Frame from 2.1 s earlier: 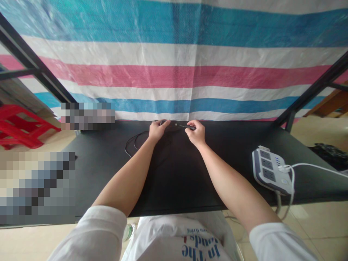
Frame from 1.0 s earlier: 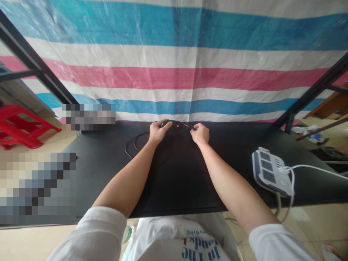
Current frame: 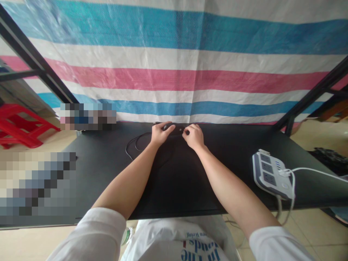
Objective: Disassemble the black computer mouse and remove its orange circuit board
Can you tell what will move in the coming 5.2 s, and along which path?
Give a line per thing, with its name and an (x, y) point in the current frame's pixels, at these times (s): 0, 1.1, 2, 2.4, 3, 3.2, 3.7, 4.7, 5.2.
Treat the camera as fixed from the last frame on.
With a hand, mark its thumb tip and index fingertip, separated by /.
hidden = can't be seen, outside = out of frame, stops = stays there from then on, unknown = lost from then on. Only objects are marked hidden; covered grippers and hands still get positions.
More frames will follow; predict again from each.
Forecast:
black mouse top shell: hidden hidden hidden hidden (173, 132) (176, 127) (180, 120) (180, 119) (175, 124)
black mouse base: (175, 130) (173, 129) (172, 128) (173, 129) (173, 129) (176, 124) (179, 123) (179, 123) (174, 128)
left hand: (174, 125)/(172, 123) (171, 123)/(169, 122) (169, 121)/(168, 123) (170, 122)/(169, 124) (163, 118)/(168, 122) (164, 119)/(168, 122) (171, 117)/(171, 125) (174, 115)/(178, 122) (171, 123)/(172, 122)
right hand: (185, 131)/(183, 133) (188, 133)/(186, 135) (194, 132)/(192, 130) (191, 130)/(191, 125) (174, 136)/(177, 123) (176, 132)/(182, 121) (186, 129)/(184, 119) (186, 130)/(182, 121) (177, 136)/(179, 117)

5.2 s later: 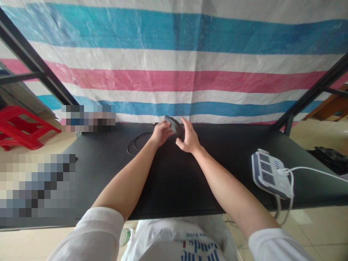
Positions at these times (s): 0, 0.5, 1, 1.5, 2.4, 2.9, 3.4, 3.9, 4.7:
left hand: (171, 123)/(171, 123) (176, 128)/(176, 122) (177, 128)/(177, 123) (176, 128)/(176, 124) (175, 128)/(174, 122) (175, 128)/(175, 122) (176, 127)/(174, 123) (174, 126)/(173, 123) (169, 123)/(166, 118)
right hand: (176, 136)/(178, 118) (175, 130)/(178, 122) (178, 128)/(177, 124) (177, 128)/(177, 124) (175, 129)/(176, 124) (175, 128)/(176, 125) (175, 128)/(176, 126) (173, 129)/(175, 127) (178, 127)/(179, 126)

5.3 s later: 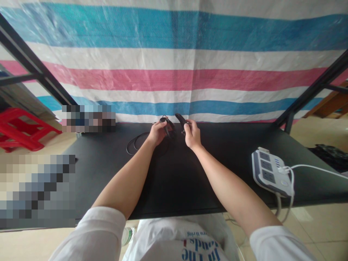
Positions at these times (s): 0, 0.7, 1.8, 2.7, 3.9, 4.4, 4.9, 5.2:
black mouse top shell: (182, 123) (185, 124) (193, 119) (192, 121) stops
right hand: (184, 123)/(184, 120) (186, 118)/(185, 123) (191, 118)/(196, 112) (197, 117)/(193, 116) (197, 117)/(194, 115) (197, 117)/(193, 117) stops

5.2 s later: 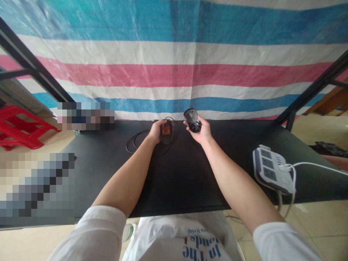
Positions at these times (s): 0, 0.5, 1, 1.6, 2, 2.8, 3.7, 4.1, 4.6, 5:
black mouse top shell: (192, 120) (192, 128) (191, 128) (193, 127) (204, 117) (205, 125) stops
left hand: (166, 121)/(171, 119) (166, 121)/(170, 119) (166, 121)/(169, 120) (166, 121)/(170, 119) (166, 121)/(171, 119) (166, 120)/(170, 119) (166, 119)/(166, 117) (156, 119)/(166, 120) (166, 131)/(165, 125) (164, 128)/(159, 122)
right hand: (195, 114)/(192, 114) (189, 120)/(188, 119) (189, 123)/(188, 119) (200, 113)/(190, 117) (209, 106)/(203, 111) (202, 122)/(206, 116) (171, 129)/(169, 123) (168, 131)/(166, 128) (168, 134)/(166, 133) (169, 132)/(167, 130)

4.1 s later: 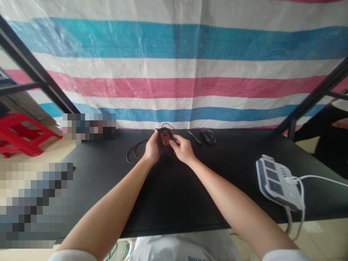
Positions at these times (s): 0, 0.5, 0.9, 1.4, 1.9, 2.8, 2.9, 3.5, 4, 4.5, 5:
black mouse base: (166, 141) (166, 145) (164, 144) (167, 138) (169, 140) (170, 141) (170, 141) (171, 141) (171, 141) (170, 140) (163, 134)
left hand: (158, 129)/(168, 130) (168, 141)/(167, 135) (165, 137)/(161, 131) (164, 140)/(168, 131) (165, 141)/(171, 133) (165, 138)/(168, 135) (165, 139)/(167, 136) (164, 140)/(167, 137) (165, 139)/(167, 137) (163, 137)/(165, 135) (159, 134)/(159, 130)
right hand: (169, 140)/(167, 137) (169, 143)/(167, 143) (170, 141)/(169, 139) (173, 138)/(171, 129) (172, 138)/(170, 135) (174, 137)/(174, 137) (174, 137)/(174, 137) (175, 137)/(175, 138) (174, 137)/(175, 140) (174, 138)/(174, 141) (173, 140)/(172, 143)

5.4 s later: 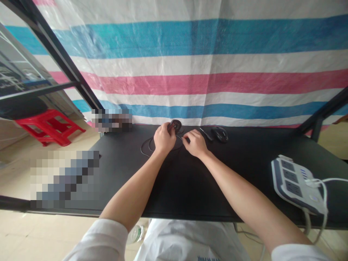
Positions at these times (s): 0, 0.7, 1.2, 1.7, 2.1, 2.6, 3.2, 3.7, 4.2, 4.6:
black mouse base: (175, 128) (176, 130) (182, 136) (183, 136) (183, 137) (183, 137) (184, 138) stops
orange circuit board: (175, 127) (176, 130) (180, 134) stops
left hand: (171, 128)/(170, 124) (174, 131)/(173, 128) (179, 135)/(179, 131) (181, 136)/(181, 133) (181, 136)/(181, 132) (180, 138)/(182, 132) (183, 137)/(183, 133) (181, 131)/(182, 131) (177, 129)/(179, 130) (176, 128)/(178, 129)
right hand: (183, 137)/(183, 140) (183, 136)/(185, 140) (180, 140)/(182, 126) (178, 141)/(181, 127) (178, 140)/(180, 128) (179, 141)/(180, 130) (180, 140)/(181, 130) (179, 140)/(182, 129) stops

